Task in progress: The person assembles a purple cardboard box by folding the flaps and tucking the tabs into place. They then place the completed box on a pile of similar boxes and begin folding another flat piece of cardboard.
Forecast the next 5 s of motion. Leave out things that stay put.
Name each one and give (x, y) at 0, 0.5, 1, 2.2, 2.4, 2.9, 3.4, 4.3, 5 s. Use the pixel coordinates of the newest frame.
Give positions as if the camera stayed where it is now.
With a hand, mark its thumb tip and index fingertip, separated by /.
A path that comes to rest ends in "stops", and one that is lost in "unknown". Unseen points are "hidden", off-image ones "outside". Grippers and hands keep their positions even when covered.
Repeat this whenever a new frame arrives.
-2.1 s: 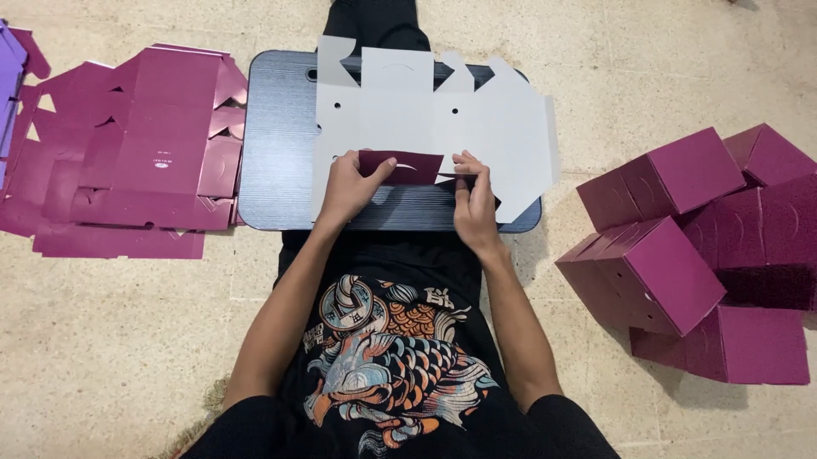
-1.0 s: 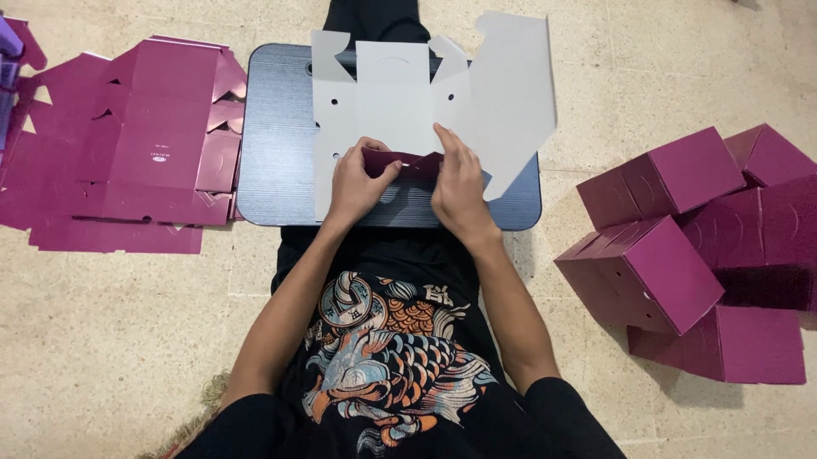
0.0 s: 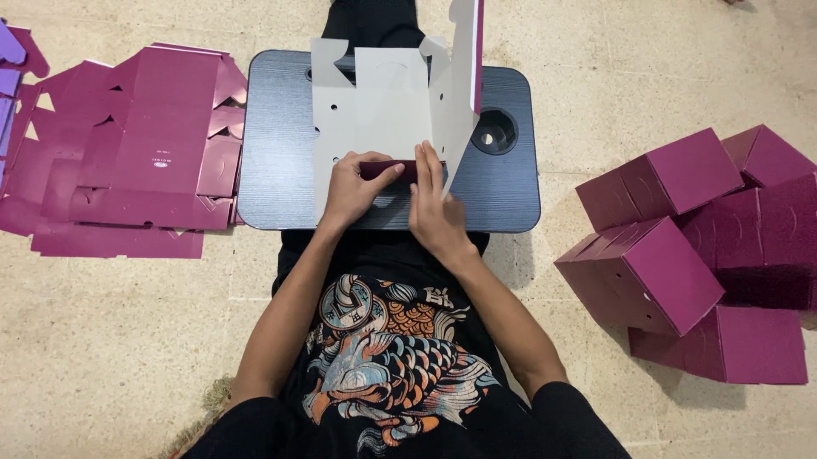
purple cardboard box: (401, 120) (404, 117) (400, 115) (399, 119) (401, 117) (400, 119) (403, 121) (409, 124) (378, 157)
left hand: (402, 168)/(396, 163) (339, 244)/(349, 157) (370, 145)/(368, 127) (388, 155)/(381, 135) (383, 153)/(374, 141) (381, 149)/(373, 133) (386, 156)/(382, 135) (417, 184)/(417, 178) (428, 138)/(425, 138)
right hand: (417, 186)/(413, 145) (441, 150)/(427, 137) (426, 160)/(401, 153) (438, 163)/(407, 155) (434, 159)/(411, 150) (442, 158)/(414, 146) (437, 159)/(415, 166) (431, 180)/(427, 181) (458, 141)/(448, 148)

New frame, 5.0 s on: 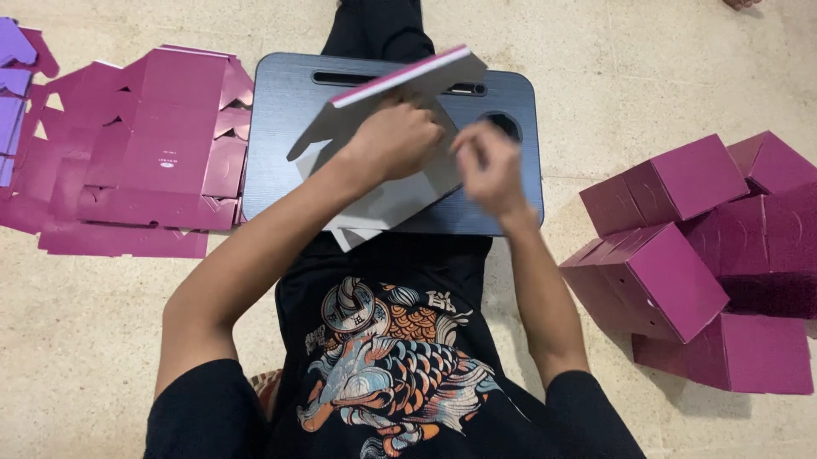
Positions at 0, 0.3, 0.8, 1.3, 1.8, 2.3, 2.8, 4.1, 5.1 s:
purple cardboard box: (383, 159) (392, 159) (394, 158) (393, 143) (389, 136) (384, 131) (391, 132) stops
left hand: (433, 141)/(431, 141) (395, 153)/(398, 154) (363, 246)/(389, 175) (350, 228)/(386, 176) (379, 207)/(381, 197) (373, 194)/(387, 177) (392, 190)/(401, 185) (404, 190)/(400, 187) (415, 187)/(418, 160)
right hand: (463, 144)/(453, 151) (382, 249)/(388, 236) (438, 248)/(426, 205) (423, 252)/(420, 196) (432, 200)/(430, 195) (476, 171)/(448, 166) (491, 190)/(481, 189) (466, 186)/(463, 185) (433, 179)/(428, 171)

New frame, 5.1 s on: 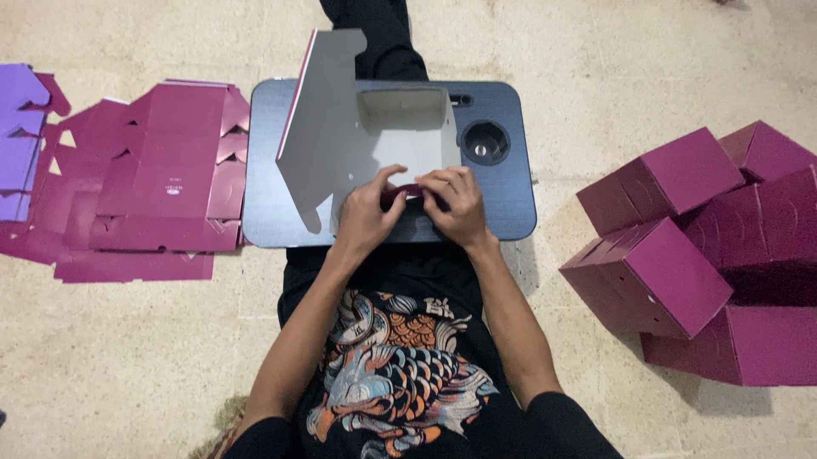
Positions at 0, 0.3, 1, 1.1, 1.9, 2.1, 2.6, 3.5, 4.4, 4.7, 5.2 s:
purple cardboard box: (383, 145) (384, 143) (384, 140) (388, 139) (389, 125) (388, 125) (385, 130) (383, 135) stops
left hand: (405, 197)/(406, 171) (404, 197)/(408, 175) (402, 191)/(407, 180) (408, 194)/(415, 172) (350, 183)/(369, 175) (339, 171)/(356, 161) (350, 185)/(364, 163) (376, 214)/(374, 183) (388, 183)/(364, 184) (375, 174)/(354, 171) (366, 177)/(352, 168)
right hand: (422, 188)/(416, 181) (420, 193)/(410, 186) (416, 188)/(411, 179) (416, 187)/(417, 190) (419, 142)/(420, 156) (421, 140)/(422, 154) (415, 147)/(420, 161) (404, 163)/(413, 175) (405, 166)/(415, 175) (400, 162)/(411, 173) (399, 163)/(404, 167)

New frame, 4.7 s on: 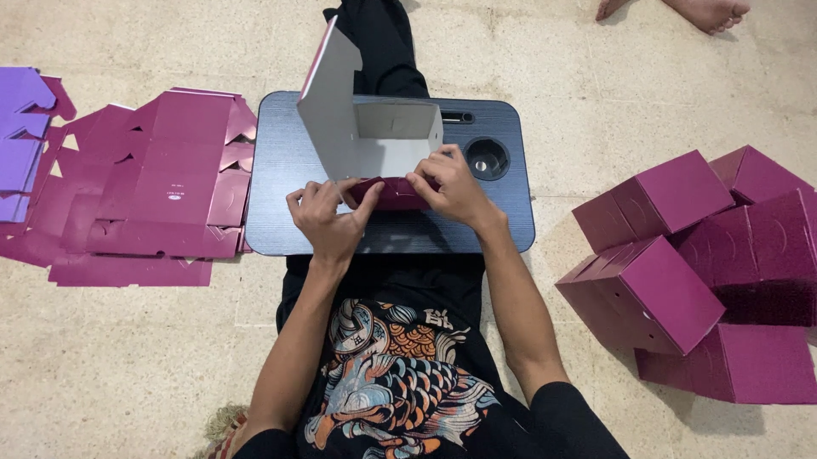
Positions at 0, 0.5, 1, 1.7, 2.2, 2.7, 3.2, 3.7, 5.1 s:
purple cardboard box: (386, 145) (384, 146) (380, 146) (387, 154) (389, 162) (393, 170) (400, 185) stops
left hand: (381, 186)/(360, 182) (372, 188)/(358, 179) (363, 181)/(348, 179) (381, 189)/(376, 184) (360, 196)/(351, 197) (338, 176)/(353, 156) (344, 182)/(355, 175) (352, 184)/(353, 151) (347, 177)/(347, 149)
right hand: (405, 175)/(416, 186) (405, 176)/(409, 180) (410, 175)/(413, 181) (400, 181)/(404, 188) (370, 222)/(373, 216) (457, 160)/(461, 136) (456, 157)/(453, 141) (449, 168)/(449, 142) (453, 165)/(452, 136)

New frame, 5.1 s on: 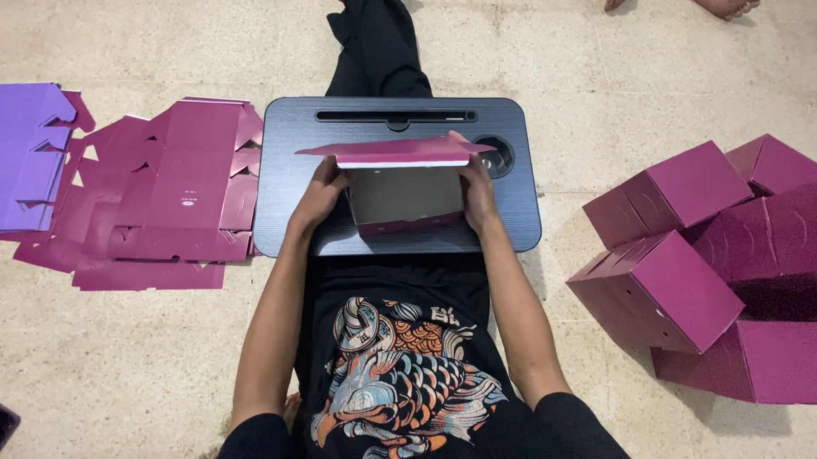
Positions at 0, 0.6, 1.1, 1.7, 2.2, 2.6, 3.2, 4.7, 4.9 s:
left hand: (352, 177)/(352, 150) (358, 172)/(356, 140) (356, 172)/(354, 131) (349, 167)/(356, 129) (356, 166)/(363, 140) (355, 166)/(353, 134) (345, 163)/(342, 133) (356, 171)/(351, 140) (356, 172)/(351, 141)
right hand: (456, 162)/(456, 133) (471, 153)/(457, 135) (490, 154)/(484, 133) (477, 152)/(500, 128) (469, 156)/(492, 130) (470, 165)/(482, 137) (467, 156)/(477, 142) (463, 161)/(472, 153) (462, 159)/(473, 152)

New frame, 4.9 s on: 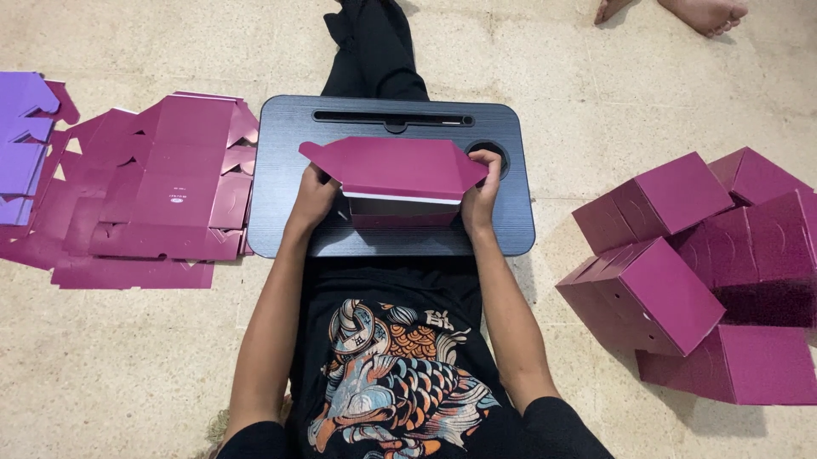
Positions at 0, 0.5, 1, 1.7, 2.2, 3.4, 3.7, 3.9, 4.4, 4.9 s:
left hand: (354, 173)/(349, 142) (329, 158)/(294, 131) (323, 150)/(330, 120) (331, 166)/(330, 136) (341, 164)/(343, 138) (357, 168)/(315, 122) (353, 170)/(337, 131) (349, 171)/(339, 133) (348, 193)/(358, 156) (362, 201)/(368, 177)
right hand: (459, 164)/(470, 156) (461, 161)/(472, 155) (493, 162)/(486, 152) (469, 173)/(457, 155) (455, 174)/(461, 153) (441, 176)/(448, 137) (454, 171)/(454, 134) (448, 177)/(449, 142) (456, 187)/(444, 163) (447, 207)/(443, 173)

